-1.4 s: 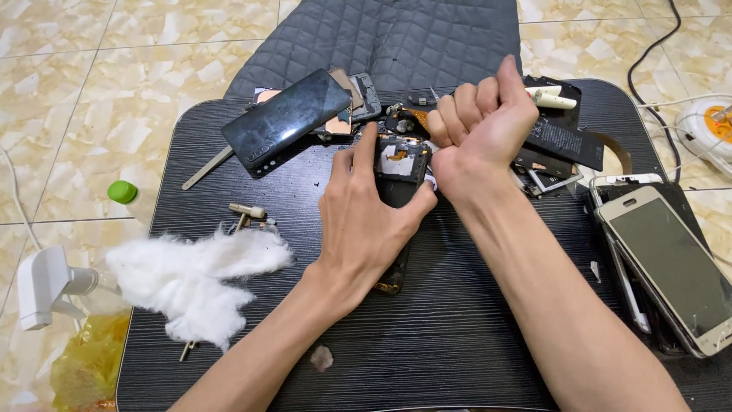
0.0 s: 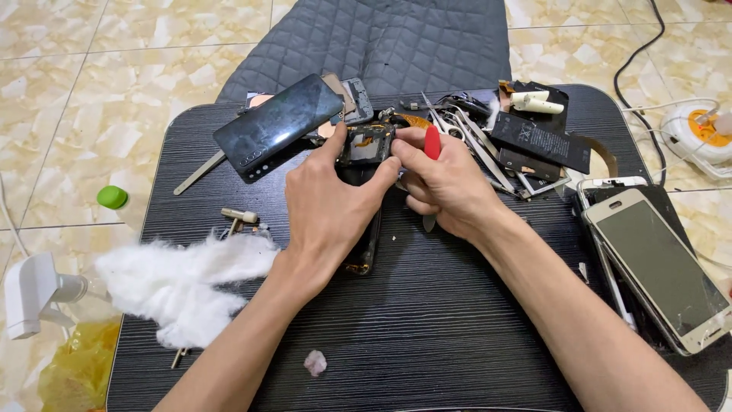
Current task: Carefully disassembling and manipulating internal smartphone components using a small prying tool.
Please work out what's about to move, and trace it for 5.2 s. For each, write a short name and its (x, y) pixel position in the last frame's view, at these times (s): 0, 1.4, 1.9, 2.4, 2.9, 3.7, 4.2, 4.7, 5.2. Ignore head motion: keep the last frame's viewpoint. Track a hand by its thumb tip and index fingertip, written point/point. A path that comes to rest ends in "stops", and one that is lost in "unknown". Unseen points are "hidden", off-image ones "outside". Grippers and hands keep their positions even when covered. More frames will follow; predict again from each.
black opened smartphone frame: (365, 197) (380, 215) (384, 219) (389, 226) stops
red-handled prying tool: (432, 154) (472, 134) (475, 136) (477, 131) (475, 128) (470, 134) (468, 139) (470, 133) (468, 134)
left hand: (393, 166)/(335, 127) (411, 197)/(368, 142) (416, 197)/(359, 138) (422, 202)/(358, 145) (417, 208)/(366, 147) (421, 209)/(363, 146) (421, 212)/(368, 145) stops
right hand: (401, 145)/(392, 137) (498, 77)/(492, 131) (496, 93)/(493, 134) (503, 86)/(494, 134) (492, 81)/(491, 132) (488, 88)/(492, 132) (481, 79)/(492, 128) (489, 82)/(492, 131) (485, 70)/(497, 123)

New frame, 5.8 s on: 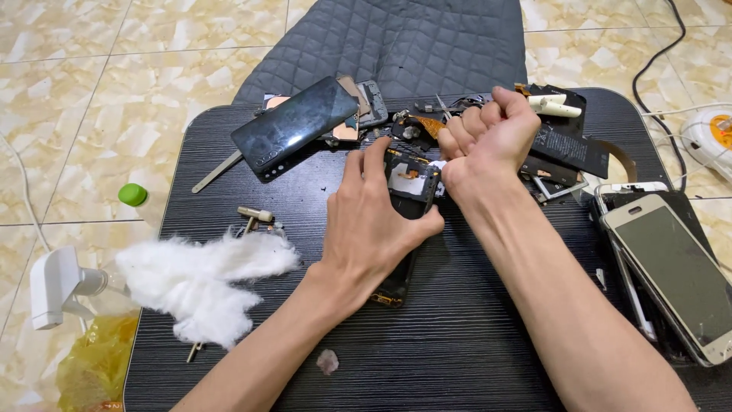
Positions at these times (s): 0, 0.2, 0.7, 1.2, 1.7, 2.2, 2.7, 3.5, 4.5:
left hand: (434, 211)/(383, 139) (437, 210)/(379, 139) (451, 200)/(374, 144) (431, 213)/(382, 139) (433, 215)/(382, 138) (433, 209)/(383, 134) (435, 218)/(386, 141) (435, 212)/(386, 132) (437, 205)/(378, 135)
right hand: (505, 90)/(510, 133) (506, 95)/(510, 136) (516, 90)/(510, 132) (498, 79)/(504, 125) (485, 53)/(501, 115) (493, 74)/(505, 123) (489, 55)/(506, 115) (494, 72)/(507, 122) (491, 91)/(502, 130)

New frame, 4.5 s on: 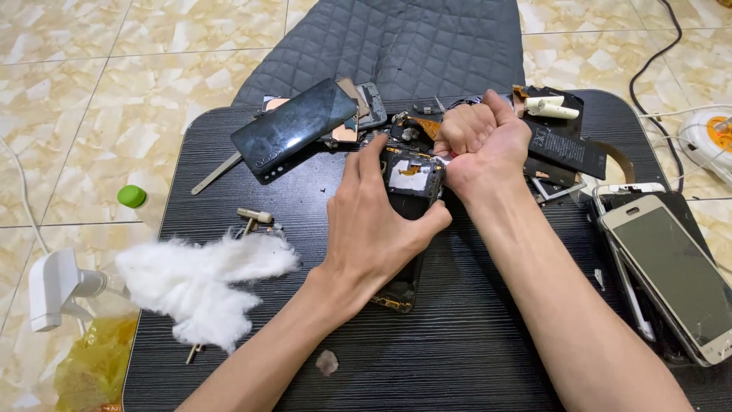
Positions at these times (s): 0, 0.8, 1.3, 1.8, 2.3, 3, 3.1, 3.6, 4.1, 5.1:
black opened smartphone frame: (404, 223) (349, 183) (355, 169) (363, 162) (361, 161) (333, 149) (334, 148) (325, 140) (321, 136) (329, 136)
red-handled prying tool: (478, 142) (428, 163) (397, 179) (417, 167) (424, 160) (447, 170) (435, 159) (413, 182) (432, 179) (420, 204)
left hand: (438, 206)/(378, 136) (380, 143)/(316, 115) (381, 137)/(314, 98) (307, 90)/(365, 110) (296, 101)/(390, 125) (254, 101)/(346, 105) (256, 103)/(344, 105) (245, 100)/(329, 99) (242, 95)/(325, 92) (262, 86)/(345, 93)
right hand: (491, 92)/(503, 131) (388, 170)/(398, 183) (380, 187)/(392, 189) (399, 172)/(405, 190) (392, 166)/(405, 182) (487, 98)/(439, 154) (471, 109)/(438, 150) (426, 188)/(415, 180) (425, 163)/(417, 178) (405, 189)/(399, 209)

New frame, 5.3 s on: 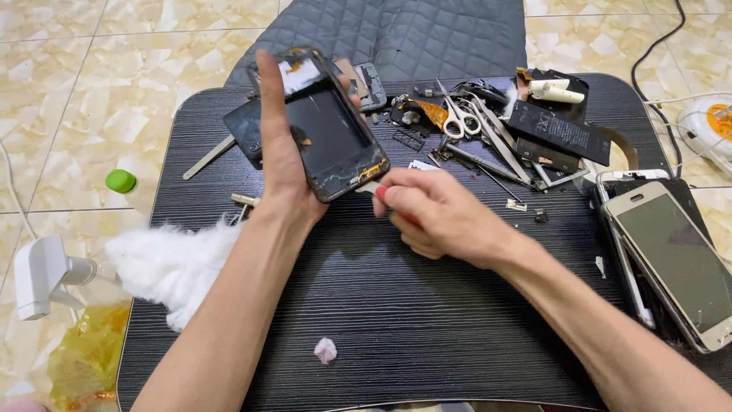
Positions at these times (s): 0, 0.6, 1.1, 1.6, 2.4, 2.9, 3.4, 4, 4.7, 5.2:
red-handled prying tool: (395, 200) (393, 196) (396, 218) (394, 220) (383, 195) hidden hidden hidden (378, 199) (377, 203)
left hand: (259, 66)/(343, 81) (255, 75)/(330, 82) (249, 73)/(329, 79) (249, 78)/(338, 84) (266, 77)/(343, 88) (263, 75)/(342, 89) (269, 79)/(342, 93) (268, 73)/(339, 92) (297, 79)/(302, 104) (295, 82)/(307, 103)
right hand: (387, 195)/(384, 217) (378, 199)/(388, 218) (374, 186)/(379, 221) (371, 191)/(391, 221) (372, 196)/(375, 219) (367, 195)/(390, 226) (370, 200)/(380, 232) (363, 203)/(391, 233) (368, 199)/(379, 243) (366, 203)/(382, 243)

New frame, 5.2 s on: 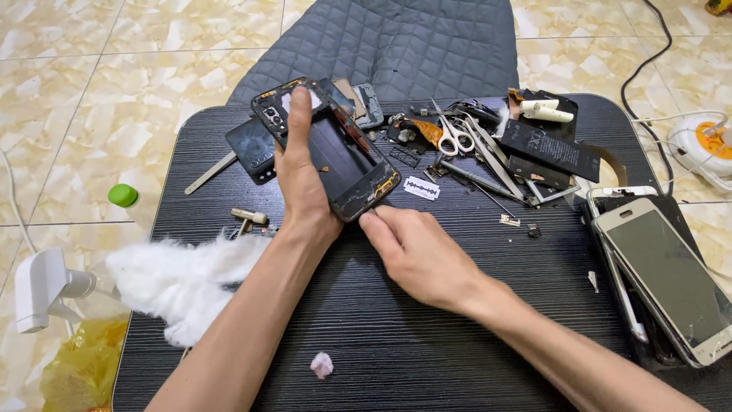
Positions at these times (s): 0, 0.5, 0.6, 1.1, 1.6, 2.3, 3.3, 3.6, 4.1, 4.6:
black opened smartphone frame: (327, 149) (325, 149) (325, 148) (322, 148) (319, 148) (319, 148) (334, 154) (333, 152) (335, 147) (345, 139)
red-handled prying tool: (377, 214) (377, 213) (379, 214) (380, 214) (378, 214) hidden (381, 245) (384, 241) (397, 230) (424, 209)
left hand: (300, 98)/(310, 117) (290, 100)/(317, 107) (293, 100)/(313, 108) (308, 98)/(296, 104) (313, 97)/(281, 106) (293, 92)/(284, 105) (256, 117)/(346, 117) (254, 113)/(344, 118) (266, 111)/(340, 124) (275, 101)/(311, 105)
right hand: (367, 214)/(382, 253) (378, 210)/(381, 250) (380, 209)/(383, 247) (371, 211)/(377, 246) (366, 213)/(372, 240) (361, 215)/(367, 258) (364, 202)/(376, 252) (366, 202)/(383, 249) (375, 187)/(393, 236) (410, 167)/(425, 218)

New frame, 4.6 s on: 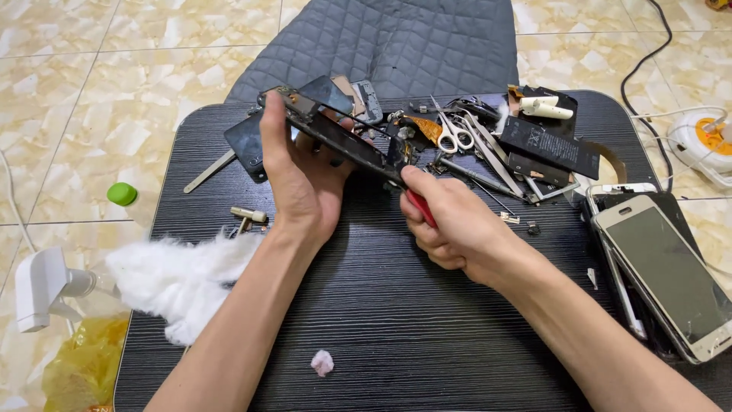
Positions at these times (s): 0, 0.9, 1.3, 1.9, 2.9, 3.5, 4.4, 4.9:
black opened smartphone frame: (340, 137) (373, 136) (387, 146) (392, 156) (386, 158) (383, 148) (377, 138) (370, 137)
red-handled prying tool: (420, 207) (437, 167) (448, 152) (463, 131) (436, 152) (427, 183) (416, 175) (415, 169)
left hand: (269, 99)/(306, 103) (282, 127)/(319, 124) (323, 129)/(369, 130) (346, 149)/(405, 155) (344, 145)/(400, 159) (336, 128)/(378, 139) (324, 129)/(366, 129) (330, 131)/(380, 121)
right hand: (406, 165)/(421, 216) (443, 135)/(446, 178) (452, 129)/(464, 176) (459, 132)/(457, 166) (438, 150)/(434, 181) (400, 166)/(414, 189) (409, 160)/(415, 182) (414, 168)/(408, 166)

